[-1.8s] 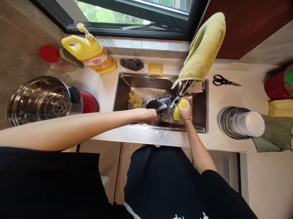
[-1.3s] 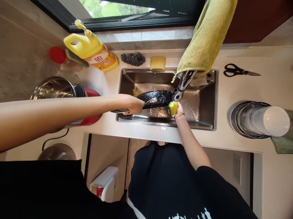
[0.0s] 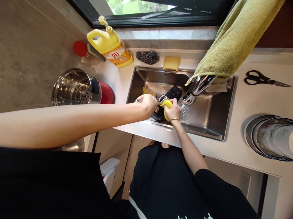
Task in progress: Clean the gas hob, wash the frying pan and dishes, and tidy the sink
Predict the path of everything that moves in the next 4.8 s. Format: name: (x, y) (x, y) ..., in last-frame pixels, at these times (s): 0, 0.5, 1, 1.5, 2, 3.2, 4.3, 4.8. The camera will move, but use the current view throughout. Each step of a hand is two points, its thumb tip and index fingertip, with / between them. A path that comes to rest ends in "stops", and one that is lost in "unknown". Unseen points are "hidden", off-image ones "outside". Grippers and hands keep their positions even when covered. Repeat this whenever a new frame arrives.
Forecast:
black frying pan: (168, 99) (166, 105) (167, 105) (168, 104) (167, 105) (162, 104) (161, 99) (158, 101)
yellow and green sponge: (167, 109) (179, 111) (166, 109) (171, 108) (173, 107) (166, 106) (161, 102) (176, 109)
left hand: (153, 113)/(150, 107) (142, 115)/(146, 110) (146, 119)/(148, 111) (147, 120)/(148, 112) (147, 120)/(148, 112) (146, 108)/(146, 103) (147, 86)/(148, 100) (143, 98)/(143, 108)
right hand: (165, 106)/(168, 102) (174, 105)/(180, 104) (169, 106)/(172, 104) (171, 102)/(173, 101) (170, 102)/(174, 100) (162, 99)/(165, 95) (157, 96)/(161, 96) unknown

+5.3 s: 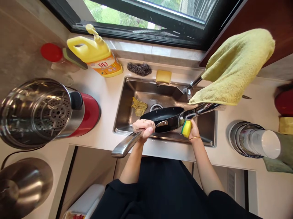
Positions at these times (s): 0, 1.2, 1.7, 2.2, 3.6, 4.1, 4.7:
black frying pan: (163, 119) (163, 118) (160, 119) (157, 119) (158, 118) (159, 119) (160, 109)
yellow and green sponge: (186, 128) hidden (161, 116) hidden (163, 115) (158, 116) (152, 118)
left hand: (154, 129)/(147, 135) (132, 114)/(130, 122) (121, 115)/(121, 124) (120, 115)/(120, 122) (121, 115)/(120, 122) (119, 111)/(119, 120) (121, 110)/(121, 117)

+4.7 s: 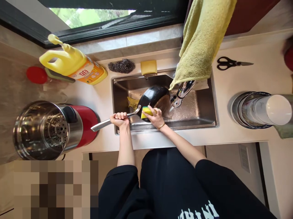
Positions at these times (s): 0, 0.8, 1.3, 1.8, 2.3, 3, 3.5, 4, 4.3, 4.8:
black frying pan: (153, 102) (159, 102) (160, 102) (166, 104) (170, 105) stops
yellow and green sponge: (146, 113) (164, 105) (167, 106) (170, 106) (171, 105) (173, 102) (160, 101) (164, 96) (165, 98) (179, 91)
left hand: (114, 113)/(117, 119) (124, 115)/(128, 122) (126, 113)/(129, 118) unknown
right hand: (149, 116)/(144, 113) (164, 104)/(164, 100) unknown

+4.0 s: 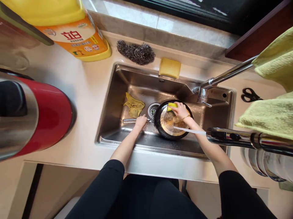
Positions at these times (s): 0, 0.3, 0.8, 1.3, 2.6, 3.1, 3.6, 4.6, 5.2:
yellow and green sponge: (173, 107) (172, 109) (200, 110) (185, 117) (163, 125) (165, 113) (164, 114) (163, 122) (163, 116)
right hand: (171, 112)/(167, 109) (172, 113)/(168, 110) (200, 110)/(199, 107) (190, 110)/(183, 110) (163, 127)/(164, 126) (163, 115)/(164, 108) (163, 117)/(163, 110) (163, 124)/(163, 122) (163, 119)/(162, 117)

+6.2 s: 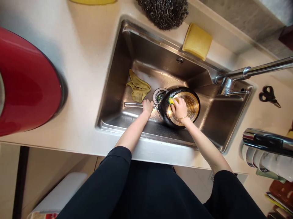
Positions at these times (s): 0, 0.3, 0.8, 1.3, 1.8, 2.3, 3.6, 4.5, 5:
yellow and green sponge: (172, 102) (173, 104) (171, 111) (171, 113) (171, 109) (171, 106) (170, 109) (189, 94) (179, 98)
left hand: (151, 104)/(152, 105) (153, 105)/(153, 105) (165, 103)/(160, 100) (166, 106)/(161, 107) stops
right hand: (171, 105)/(171, 99) (170, 108)/(172, 100) (172, 113)/(169, 109) (171, 115)/(169, 112) (171, 110)/(170, 107) (172, 108)/(171, 106) (172, 111)/(169, 107) (185, 97)/(184, 95) (179, 100)/(178, 96)

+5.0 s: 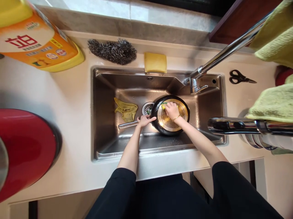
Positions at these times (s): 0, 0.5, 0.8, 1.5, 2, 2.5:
yellow and green sponge: (164, 106) (162, 109) (164, 112) (25, 10) outside (172, 107)
right hand: (164, 107)/(162, 105) (165, 108)/(163, 106) (162, 107)/(162, 107) outside outside (167, 103)/(167, 104)

